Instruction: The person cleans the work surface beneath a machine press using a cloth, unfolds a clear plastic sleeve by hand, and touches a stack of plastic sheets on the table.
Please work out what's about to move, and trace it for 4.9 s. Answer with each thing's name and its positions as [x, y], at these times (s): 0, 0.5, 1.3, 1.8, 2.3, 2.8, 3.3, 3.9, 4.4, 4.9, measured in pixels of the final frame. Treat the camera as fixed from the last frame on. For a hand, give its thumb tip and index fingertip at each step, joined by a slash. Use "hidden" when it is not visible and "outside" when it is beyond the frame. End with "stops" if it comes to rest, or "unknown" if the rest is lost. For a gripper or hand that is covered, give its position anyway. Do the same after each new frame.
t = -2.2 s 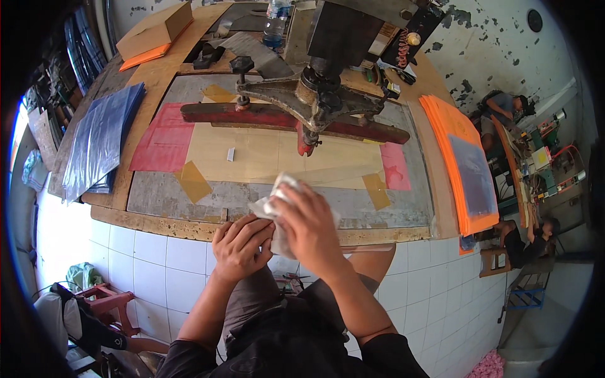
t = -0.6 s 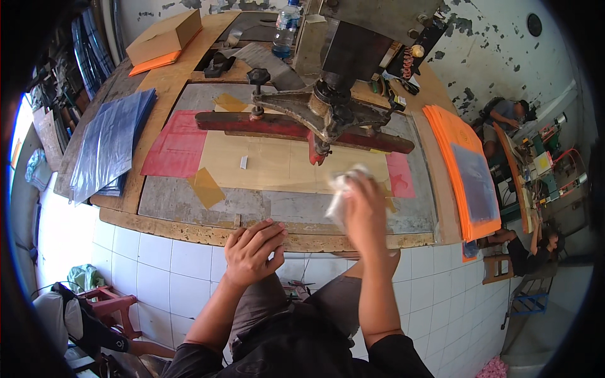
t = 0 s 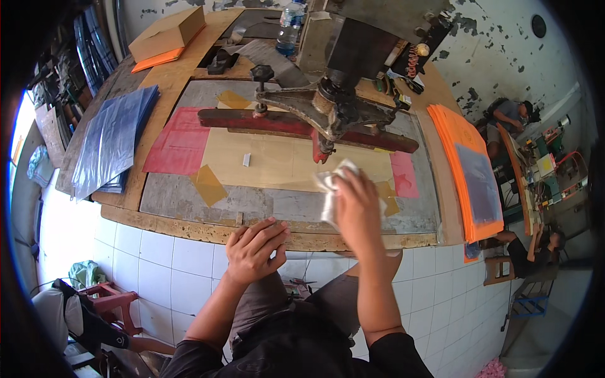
white cloth: [337, 190] [379, 187] [352, 216] [344, 176] [306, 198] [320, 194] [380, 190] [363, 194] [345, 210] [311, 233]
left hand: [278, 242]/[285, 234] [278, 241]/[285, 232] [280, 243]/[285, 232] [292, 227]/[287, 198] [286, 228]/[276, 176] [291, 233]/[270, 160] [283, 223]/[277, 182] stops
right hand: [334, 195]/[329, 182] [381, 187]/[378, 174] [360, 223]/[356, 207] [347, 179]/[345, 165] [316, 209]/[305, 191] [318, 211]/[309, 198] [384, 192]/[384, 177] [369, 196]/[365, 181] [352, 217]/[349, 199] [316, 251]/[309, 231]

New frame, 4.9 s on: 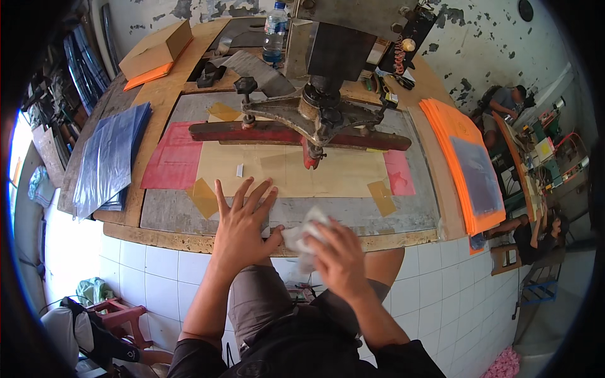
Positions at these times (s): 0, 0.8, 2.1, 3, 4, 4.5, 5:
white cloth: [308, 238] [365, 241] [312, 212] [306, 208] [356, 183] [326, 186] [306, 221]
right hand: [315, 255]/[306, 236] [364, 250]/[367, 238] [314, 222]/[307, 204] [314, 221]/[307, 198] [355, 186]/[360, 175] [312, 212]/[307, 188] [319, 229]/[312, 213]

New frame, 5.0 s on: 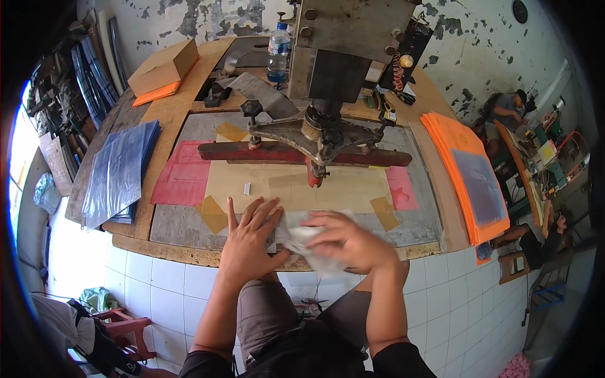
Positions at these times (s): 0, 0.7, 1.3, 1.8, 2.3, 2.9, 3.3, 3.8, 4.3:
white cloth: [309, 237] [339, 199] [299, 219] [335, 201] [362, 193] [313, 233] [308, 230] [324, 234] [359, 227]
right hand: [322, 245]/[315, 229] [325, 214]/[331, 199] [309, 235]/[298, 218] [332, 216]/[325, 195] [355, 203]/[361, 185] [329, 240]/[321, 225] [316, 244]/[311, 219] [330, 256]/[320, 235] [341, 254]/[343, 232]

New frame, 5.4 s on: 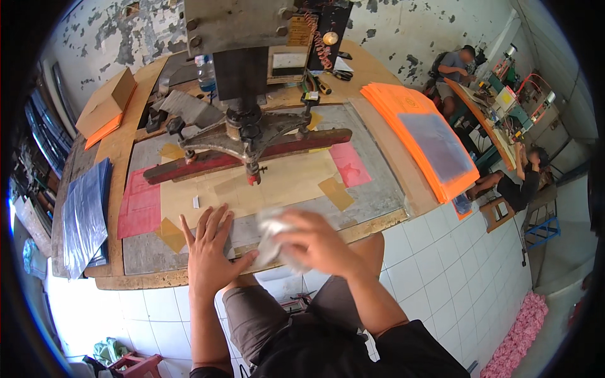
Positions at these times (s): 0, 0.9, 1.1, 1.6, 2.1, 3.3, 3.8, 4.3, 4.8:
white cloth: [276, 238] [314, 176] [255, 207] [276, 190] [286, 188] [301, 216] [284, 232] [280, 258] [295, 249]
right hand: [288, 249]/[279, 232] [312, 189]/[312, 167] [272, 215]/[257, 198] [283, 197]/[275, 178] [289, 201]/[283, 181] [305, 237]/[296, 217] [297, 245]/[289, 226] [288, 280]/[276, 264] [303, 264]/[299, 248]

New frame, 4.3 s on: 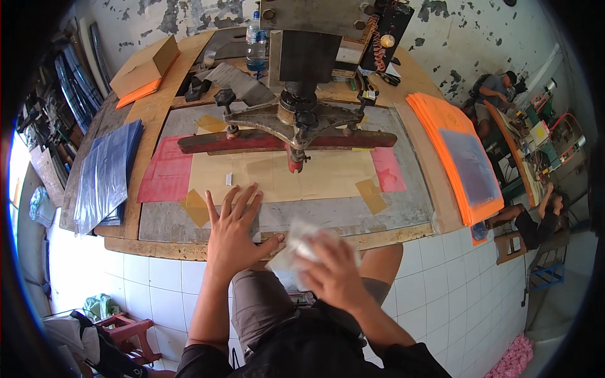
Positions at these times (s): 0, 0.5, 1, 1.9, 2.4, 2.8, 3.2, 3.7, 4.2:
white cloth: [302, 250] [318, 244] [416, 183] [408, 162] [417, 172] stops
clear plastic sleeve: [309, 211] [309, 211] [309, 211] [312, 208] [306, 214] [295, 206] [298, 205] [294, 224] [325, 248]
left hand: [278, 238]/[259, 194] [278, 236]/[255, 195] [279, 238]/[257, 196] [254, 204]/[246, 192] [236, 210]/[235, 200] [230, 189]/[224, 176] [232, 201]/[220, 168] [290, 247]/[292, 244] [296, 256]/[288, 237]
right hand: [304, 273]/[296, 256] [323, 259]/[322, 244] [419, 182]/[423, 169] [409, 167]/[416, 153] [360, 188]/[371, 150] [357, 195]/[373, 165] [356, 198]/[374, 168] [318, 264]/[344, 242] [327, 287]/[322, 266]

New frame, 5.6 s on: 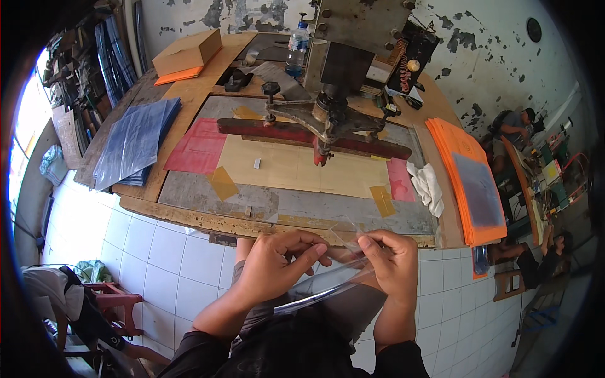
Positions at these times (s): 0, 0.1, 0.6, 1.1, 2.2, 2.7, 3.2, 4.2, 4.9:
clear plastic sleeve: [327, 269] [327, 269] [333, 264] [335, 255] [332, 258] [331, 260] [332, 269] [331, 288] [332, 284]
left hand: [322, 248]/[322, 246] [321, 247]/[321, 245] [317, 239]/[319, 237] [302, 231]/[307, 234] [314, 233]/[318, 229] [313, 234]/[315, 230] [312, 238]/[314, 210] [312, 255]/[317, 242] [307, 246]/[314, 237]
right hand: [359, 240]/[355, 237] [356, 241]/[354, 236] [367, 236]/[365, 237] [365, 241]/[370, 216] [360, 237]/[358, 218] [361, 235]/[357, 217] [359, 239]/[351, 224] [358, 257]/[350, 246] [360, 251]/[352, 241]

